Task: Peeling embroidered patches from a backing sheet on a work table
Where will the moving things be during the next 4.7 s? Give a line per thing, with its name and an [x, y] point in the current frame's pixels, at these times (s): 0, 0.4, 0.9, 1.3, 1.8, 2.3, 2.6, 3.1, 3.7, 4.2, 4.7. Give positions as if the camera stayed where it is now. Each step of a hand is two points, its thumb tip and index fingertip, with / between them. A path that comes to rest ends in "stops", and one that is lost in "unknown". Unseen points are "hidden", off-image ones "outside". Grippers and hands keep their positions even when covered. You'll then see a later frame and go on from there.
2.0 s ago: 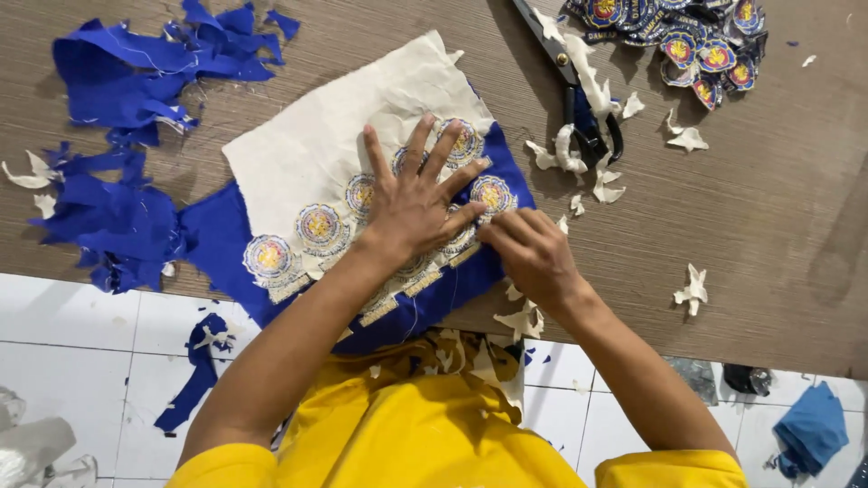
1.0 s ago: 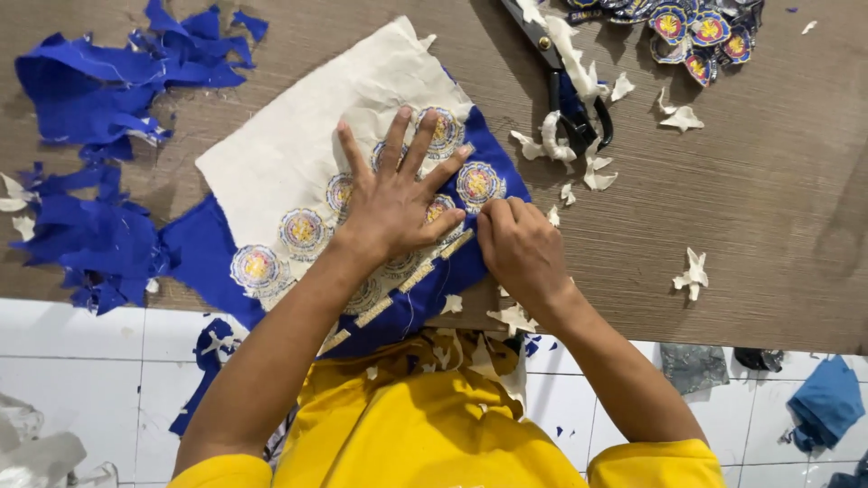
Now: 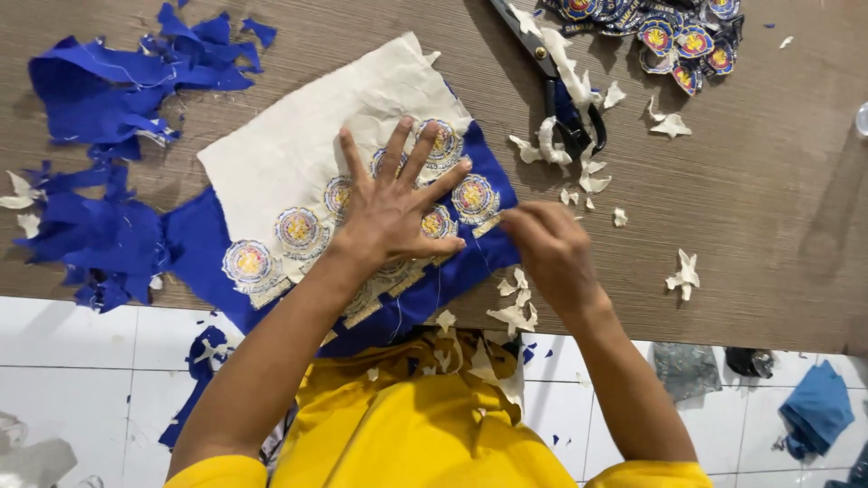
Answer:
blue embroidered fabric with white backing sheet: [346, 207] [347, 208] [346, 207] [347, 211] [346, 213] [347, 212] [348, 207] [352, 211] [333, 188] [335, 204] [342, 204]
left hand: [457, 246]/[464, 164] [456, 247]/[467, 161] [462, 239]/[464, 163] [452, 197]/[465, 159] [450, 198]/[464, 159] [447, 199]/[463, 158] [456, 198]/[467, 151] [454, 189]/[459, 140] [410, 115]/[391, 67] [423, 278]/[427, 198] [425, 288]/[424, 185]
right hand: [506, 225]/[500, 217] [481, 229]/[487, 226] [603, 196]/[613, 198] [467, 238]/[465, 226] [463, 296]/[470, 296] [449, 239]/[455, 236] [452, 379]/[456, 373] [456, 427]/[433, 411] [426, 304]/[438, 303] [444, 281]/[451, 285] [490, 202]/[496, 205]

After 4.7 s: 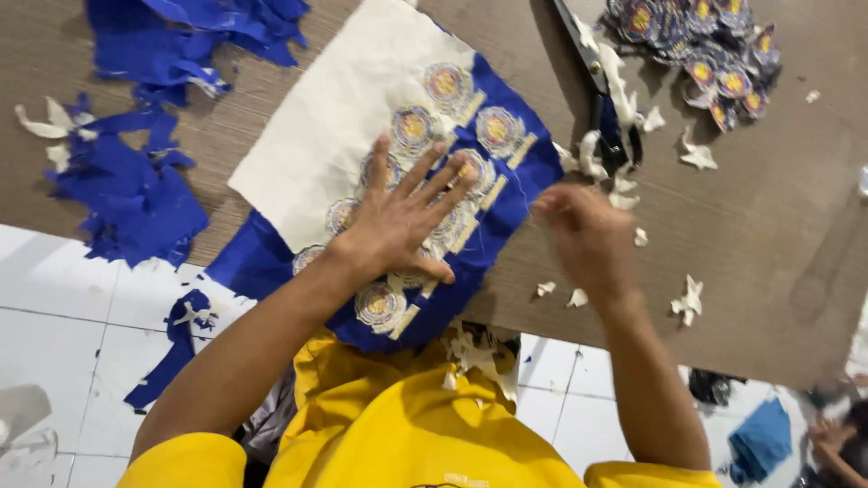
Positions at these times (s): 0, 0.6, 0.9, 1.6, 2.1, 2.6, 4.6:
blue embroidered fabric with white backing sheet: [388, 183] [393, 190] [394, 186] [388, 191] [389, 192] [391, 193] [404, 171]
left hand: [457, 279]/[472, 177] [449, 290]/[478, 184] [453, 289]/[476, 183] [451, 297]/[482, 186] [451, 296]/[479, 190] [453, 297]/[479, 190] outside
right hand: [535, 203]/[541, 207] [479, 228]/[476, 231] [575, 174]/[575, 181] [541, 188]/[531, 195] [552, 160]/[558, 151] [599, 146]/[596, 151] [463, 259]/[482, 214]

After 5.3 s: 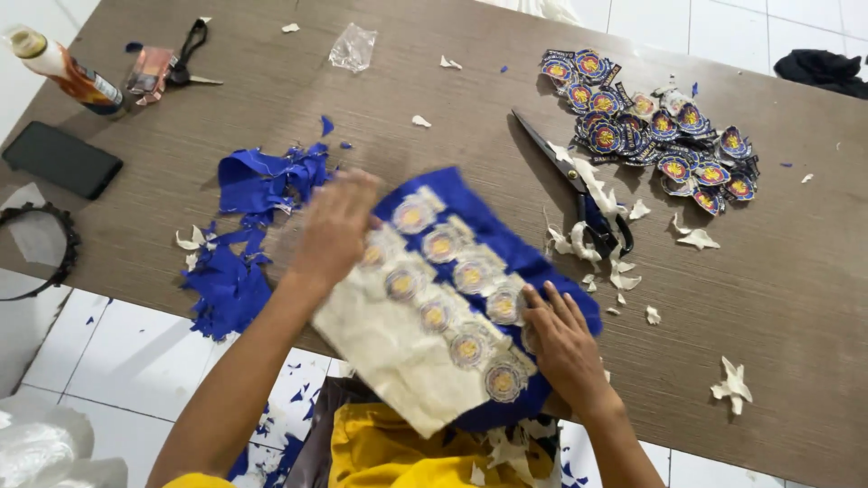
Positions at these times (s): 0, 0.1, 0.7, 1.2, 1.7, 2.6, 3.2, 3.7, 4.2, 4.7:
blue embroidered fabric with white backing sheet: [434, 298] [436, 316] [422, 292] [464, 300] [459, 296] [453, 293] [458, 296] stops
left hand: [369, 222]/[376, 180] [416, 269]/[427, 234] [430, 306]/[441, 259] [423, 240]/[433, 211] [441, 208]/[450, 183] [458, 262]/[445, 179] [456, 262]/[447, 179] [461, 254]/[468, 201] [460, 251]/[483, 224] [464, 258]/[486, 217]
right hand: [533, 327]/[525, 319] [522, 315]/[514, 305] [480, 315]/[481, 270] [531, 290]/[515, 263] [460, 226]/[446, 225] [484, 163]/[480, 167] [455, 224]/[453, 227] [504, 226]/[502, 204] [486, 239]/[484, 241] [536, 235]/[531, 246]

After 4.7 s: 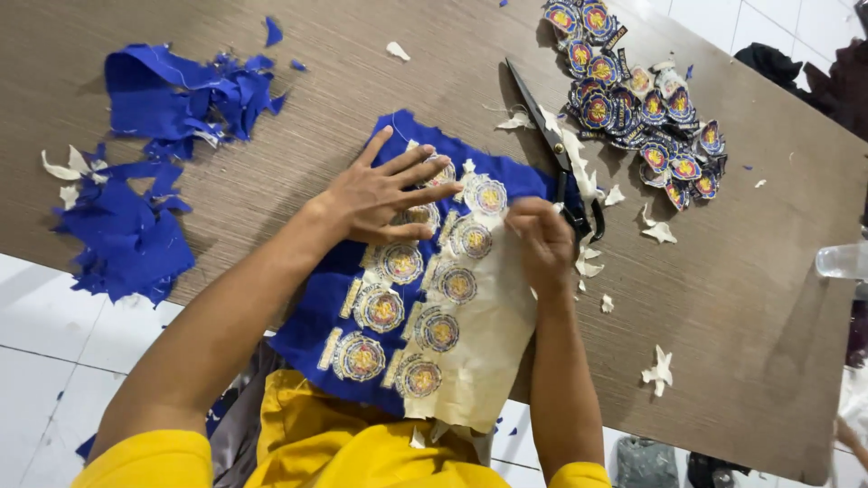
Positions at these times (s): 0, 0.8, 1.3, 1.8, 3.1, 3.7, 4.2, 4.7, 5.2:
blue embroidered fabric with white backing sheet: [423, 274] [407, 273] [401, 269] [398, 269] [373, 235] [410, 291] [437, 297] [431, 290] [423, 299]
left hand: [433, 232]/[464, 187] [479, 188]/[481, 152] [463, 183]/[467, 150] [446, 183]/[445, 129] [306, 286]/[290, 280] [357, 296]/[367, 259] [436, 231]/[443, 191] [433, 227]/[442, 188] [417, 270]/[446, 222]
right hand: [517, 216]/[509, 227] [471, 260]/[464, 277] [511, 227]/[524, 187] [523, 161]/[520, 140] [450, 209]/[478, 172] [479, 357]/[519, 346] [424, 270]/[443, 261] [416, 321]/[416, 323] [427, 271]/[432, 262]

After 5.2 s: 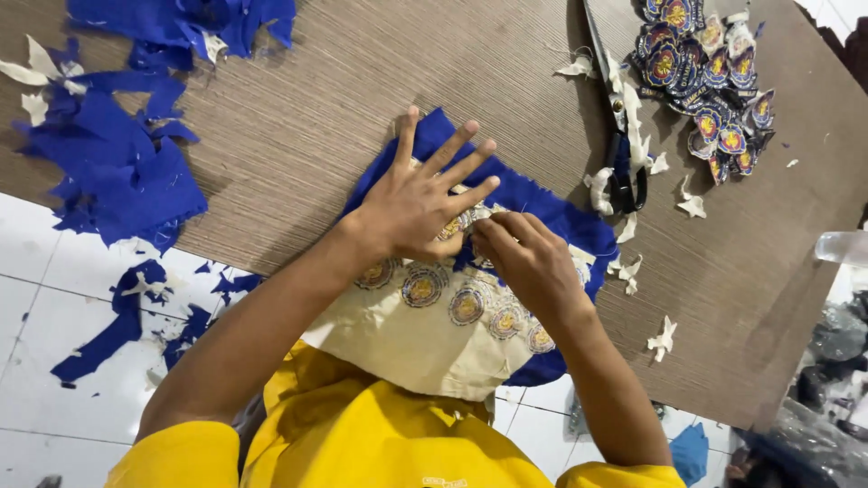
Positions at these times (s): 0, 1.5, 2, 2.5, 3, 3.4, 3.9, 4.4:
left hand: [458, 233]/[494, 181] [469, 275]/[489, 160] [465, 275]/[490, 159] [466, 274]/[489, 158] [461, 291]/[481, 162] [469, 288]/[482, 161] stops
right hand: [470, 236]/[477, 227] [519, 190]/[530, 191] [472, 219]/[478, 205] [477, 202]/[488, 201] [576, 180]/[581, 182] [515, 210]/[512, 198] [475, 200]/[478, 206] [481, 211]/[485, 197]

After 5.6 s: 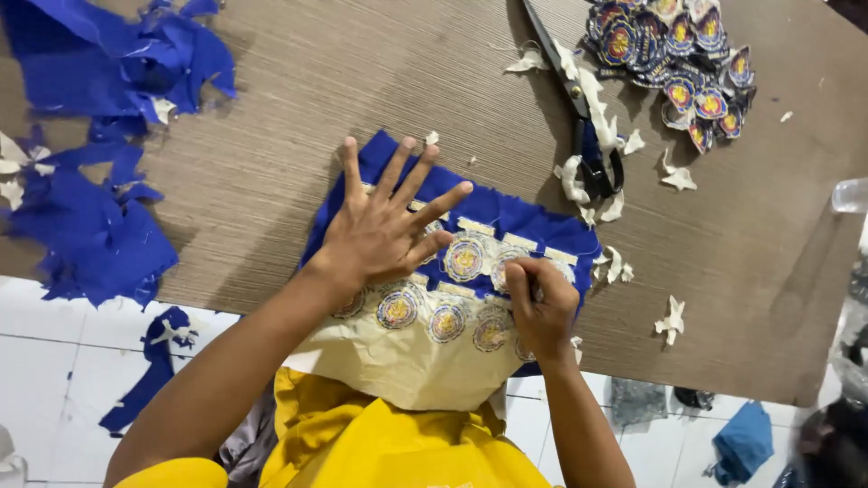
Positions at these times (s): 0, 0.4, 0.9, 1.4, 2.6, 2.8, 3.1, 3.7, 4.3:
left hand: [452, 238]/[470, 182] [481, 262]/[505, 222] [480, 280]/[493, 215] [480, 280]/[491, 208] [476, 296]/[496, 210] [475, 295]/[496, 209] [477, 297]/[496, 209] [478, 296]/[494, 195] [476, 295]/[492, 195]
right hand: [509, 265]/[505, 266] [482, 272]/[491, 253] [592, 166]/[596, 165] [487, 252]/[490, 250] [488, 245]/[491, 244] [488, 244]/[496, 243] [488, 236]/[497, 242] [484, 236]/[484, 229] [504, 238]/[503, 237]

